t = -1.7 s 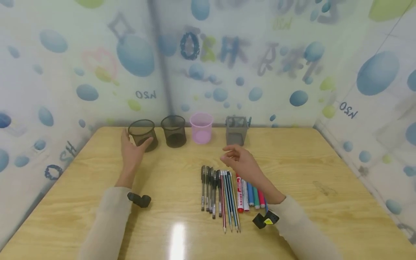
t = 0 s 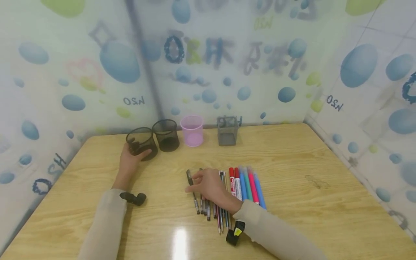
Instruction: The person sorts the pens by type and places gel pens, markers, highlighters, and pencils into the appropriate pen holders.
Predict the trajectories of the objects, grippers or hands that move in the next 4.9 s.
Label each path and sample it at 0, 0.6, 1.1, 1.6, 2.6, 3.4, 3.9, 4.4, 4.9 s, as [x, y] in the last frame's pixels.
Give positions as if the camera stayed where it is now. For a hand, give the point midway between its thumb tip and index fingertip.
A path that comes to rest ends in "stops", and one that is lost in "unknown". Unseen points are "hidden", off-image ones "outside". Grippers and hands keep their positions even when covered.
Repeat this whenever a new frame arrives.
round black mesh pen holder: [142, 143] [142, 144] [143, 144] [143, 144] [147, 149] stops
black gel pen: [193, 191] [191, 192] [192, 193] [186, 186] [181, 141] [158, 140] [155, 143] stops
left hand: [137, 144] [138, 144] [138, 144] [139, 145] [144, 149] stops
right hand: [184, 183] [185, 190] [190, 193] [183, 181] [177, 140] [156, 135] [153, 137] stops

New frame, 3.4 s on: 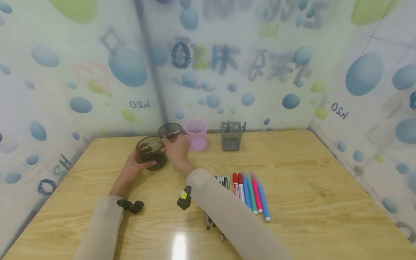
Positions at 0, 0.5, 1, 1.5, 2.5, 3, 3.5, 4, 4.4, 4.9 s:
black gel pen: [205, 202] [205, 202] [205, 202] [205, 202] [205, 202] [205, 202] [203, 202] [212, 198] [224, 196] [238, 195]
right hand: [161, 138] [158, 140] [156, 139] [157, 140] [184, 180] [200, 196] [200, 195] [207, 192] [219, 190] [234, 188]

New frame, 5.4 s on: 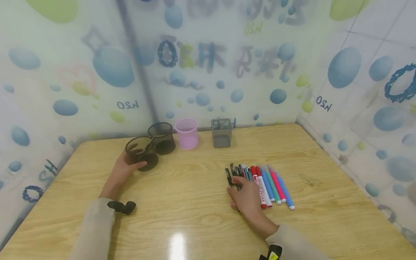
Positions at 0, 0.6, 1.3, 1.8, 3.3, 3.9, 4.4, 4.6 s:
black gel pen: [231, 188] [227, 193] [224, 190] [209, 172] [156, 139] [151, 143] stops
right hand: [227, 183] [220, 187] [217, 185] [205, 167] [154, 136] stops

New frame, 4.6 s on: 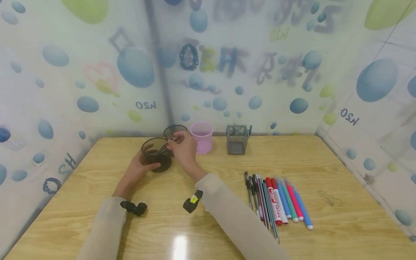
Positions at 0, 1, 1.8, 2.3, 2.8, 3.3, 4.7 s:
right hand: [167, 138] [163, 141] [167, 148] [184, 166] [230, 176] [243, 185] [234, 184]

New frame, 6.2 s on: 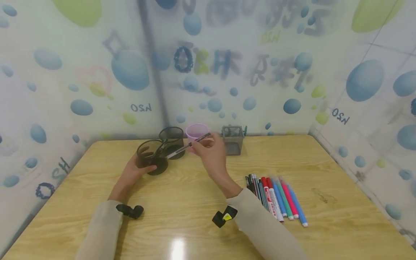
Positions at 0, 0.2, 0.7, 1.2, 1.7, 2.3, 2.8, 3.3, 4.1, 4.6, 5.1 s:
black gel pen: [187, 146] [181, 141] [171, 142] [162, 148] [159, 150] stops
black gel pen: [250, 188] [250, 188] [250, 188] [250, 188] [250, 188] [250, 188] [250, 188] [250, 188] [252, 200] stops
right hand: [192, 140] [185, 134] [174, 136] [164, 141] [160, 145] [160, 146] [183, 151] [207, 161] [243, 186] [243, 188] [242, 189]

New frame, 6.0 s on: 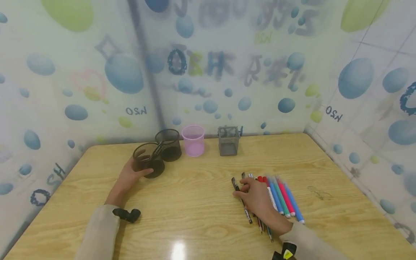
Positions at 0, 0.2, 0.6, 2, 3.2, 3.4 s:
black gel pen: [242, 200] [242, 201] [241, 200] [214, 164] [178, 146] [174, 146]
right hand: [233, 187] [232, 188] [232, 189] [215, 152] [180, 142] [177, 142]

